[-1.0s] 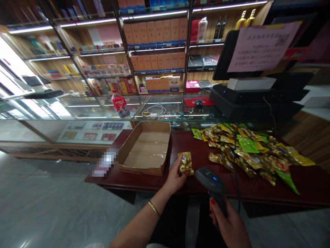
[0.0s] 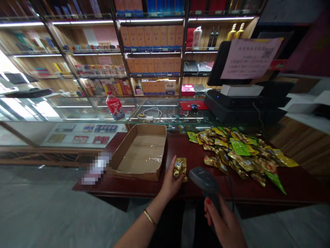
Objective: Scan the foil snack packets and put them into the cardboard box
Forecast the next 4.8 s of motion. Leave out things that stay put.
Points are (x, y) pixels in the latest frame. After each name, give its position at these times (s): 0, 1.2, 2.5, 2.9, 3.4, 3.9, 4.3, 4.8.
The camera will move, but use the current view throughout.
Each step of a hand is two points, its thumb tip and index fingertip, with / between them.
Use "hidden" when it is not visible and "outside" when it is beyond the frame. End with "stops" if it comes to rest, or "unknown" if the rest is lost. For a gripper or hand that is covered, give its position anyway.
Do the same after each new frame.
barcode scanner: (206, 184) (204, 162) (144, 188) (148, 189) (155, 183) (157, 185) (157, 186) (145, 179)
gold foil snack packet: (180, 169) hidden (191, 165) (187, 165) (188, 164) (188, 164) (188, 164) (170, 143)
left hand: (182, 176)/(175, 157) (239, 129)/(235, 122) (154, 200)/(148, 203) (159, 202)/(153, 206) (163, 195)/(159, 195) (166, 198)/(162, 196) (165, 199)/(161, 200) (153, 191)/(148, 195)
right hand: (206, 199)/(204, 195) (207, 172)/(204, 167) (186, 170)/(185, 165) (183, 168)/(192, 157) (187, 169)/(194, 156) (188, 169)/(195, 156) (187, 169)/(194, 156) (172, 149)/(173, 142)

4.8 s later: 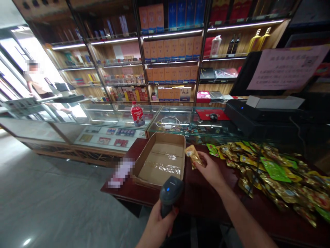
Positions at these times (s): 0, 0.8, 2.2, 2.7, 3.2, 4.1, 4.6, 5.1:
barcode scanner: (170, 193) (180, 196) (188, 197) (187, 196) (186, 196) (178, 194) (184, 199) (184, 197)
gold foil snack packet: (193, 156) (174, 146) stops
green snack packet: (213, 149) (208, 148) (217, 165) (216, 165) (216, 163) (161, 144) stops
gold foil snack packet: hidden hidden hidden hidden hidden (224, 150) (223, 152) (209, 170)
left hand: (180, 208)/(172, 211) (189, 210)/(183, 211) (198, 214)/(192, 206) unknown
right hand: (195, 163)/(195, 154) (207, 155)/(206, 149) (215, 170)/(216, 167) (214, 171)/(215, 168) (214, 169)/(215, 165) (216, 159)/(216, 152) (222, 162)/(223, 159) (212, 173)/(212, 167)

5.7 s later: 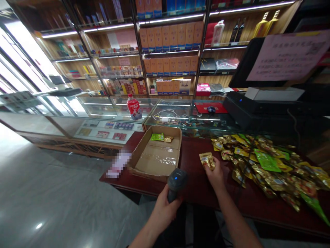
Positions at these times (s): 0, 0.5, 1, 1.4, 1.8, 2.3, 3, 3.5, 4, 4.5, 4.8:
barcode scanner: (176, 183) (179, 184) (180, 182) (186, 175) (187, 174) (186, 173) (164, 179) (178, 183) (179, 183) (177, 182) (179, 180)
gold foil snack packet: (207, 161) (206, 162) (206, 162) (206, 162) (205, 162) (205, 162) (157, 143) (153, 142) stops
gold foil snack packet: hidden hidden hidden hidden hidden hidden hidden (219, 144) (207, 159) (203, 166) (203, 167)
left hand: (184, 196)/(180, 190) (187, 197)/(182, 194) (188, 196)/(183, 197) (194, 189)/(190, 188) (195, 186)/(190, 185) (194, 186)/(189, 185) (172, 188)/(169, 189) (187, 195)/(181, 196) (188, 197)/(182, 196) (185, 194)/(180, 188) (187, 194)/(182, 191)
right hand: (206, 164)/(211, 158) (205, 164)/(209, 158) (204, 164)/(208, 160) (202, 165)/(208, 161) (202, 164)/(207, 161) (203, 164)/(208, 160) (162, 139)/(163, 132) (210, 149)/(216, 144) (212, 158)/(209, 152) (204, 166)/(206, 162) (202, 168)/(204, 164)

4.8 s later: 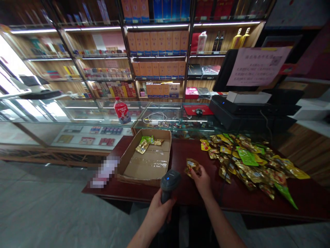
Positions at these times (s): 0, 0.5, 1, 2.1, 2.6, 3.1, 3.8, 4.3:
gold foil snack packet: (192, 167) (192, 167) (192, 166) (193, 168) (173, 150) (152, 144) stops
gold foil snack packet: hidden hidden hidden (213, 154) (213, 154) (213, 154) (195, 165) (196, 164)
left hand: (177, 196)/(173, 194) (179, 195)/(174, 196) (180, 197)/(175, 197) (180, 199)/(175, 198) (172, 198)/(169, 198) (173, 202)/(169, 202) (179, 203)/(174, 202) (178, 198)/(173, 198)
right hand: (191, 168)/(194, 165) (192, 168)/(193, 165) (191, 168)/(193, 166) (192, 168)/(195, 165) (173, 153)/(173, 151) (189, 152)/(188, 147) (196, 168)/(196, 161) (196, 168)/(202, 157)

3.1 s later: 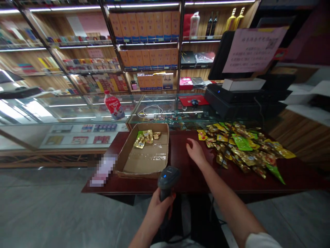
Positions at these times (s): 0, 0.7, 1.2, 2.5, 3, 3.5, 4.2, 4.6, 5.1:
barcode scanner: (168, 181) (173, 180) (172, 177) (166, 180) (168, 180) (172, 180) (176, 180) (174, 176) (174, 174)
gold foil snack packet: (210, 143) (194, 155) (194, 154) (164, 147) (143, 152) stops
yellow snack packet: (202, 135) (202, 135) (202, 135) (202, 135) (202, 135) (191, 146) (193, 152) stops
left hand: (175, 193)/(171, 192) (181, 192)/(176, 192) (180, 189)/(175, 189) (174, 190)/(170, 190) (176, 190)/(172, 191) (179, 192)/(175, 193) (184, 192)/(179, 192) (183, 188)/(178, 190) (183, 185)/(179, 187)
right hand: (187, 144)/(186, 139) (194, 159)/(194, 152) (194, 158)/(199, 147) (164, 148)/(164, 136) (185, 138)/(184, 132) (189, 151)/(190, 146) (200, 153)/(197, 150) stops

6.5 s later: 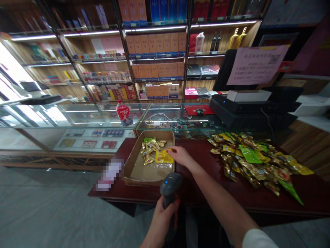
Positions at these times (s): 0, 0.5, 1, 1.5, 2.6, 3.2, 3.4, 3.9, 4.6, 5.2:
barcode scanner: (170, 187) (176, 186) (180, 188) (180, 184) (176, 185) (171, 184) (175, 184) (178, 185) (180, 181) (182, 183)
yellow snack packet: (174, 160) (162, 158) stops
gold foil snack packet: (216, 151) (213, 152) (201, 164) (201, 161) (199, 158) (165, 142) stops
gold foil snack packet: (212, 142) (212, 142) (212, 142) (212, 142) (212, 142) (212, 142) (212, 141) (194, 164) (201, 164) (202, 164)
left hand: (179, 198)/(176, 202) (185, 196)/(180, 201) (190, 201)/(185, 201) (190, 196)/(185, 197) (186, 196)/(181, 199) (180, 194)/(177, 199) (183, 194)/(179, 199) (186, 196)/(181, 200) (189, 193)/(185, 195) (191, 196)/(187, 198)

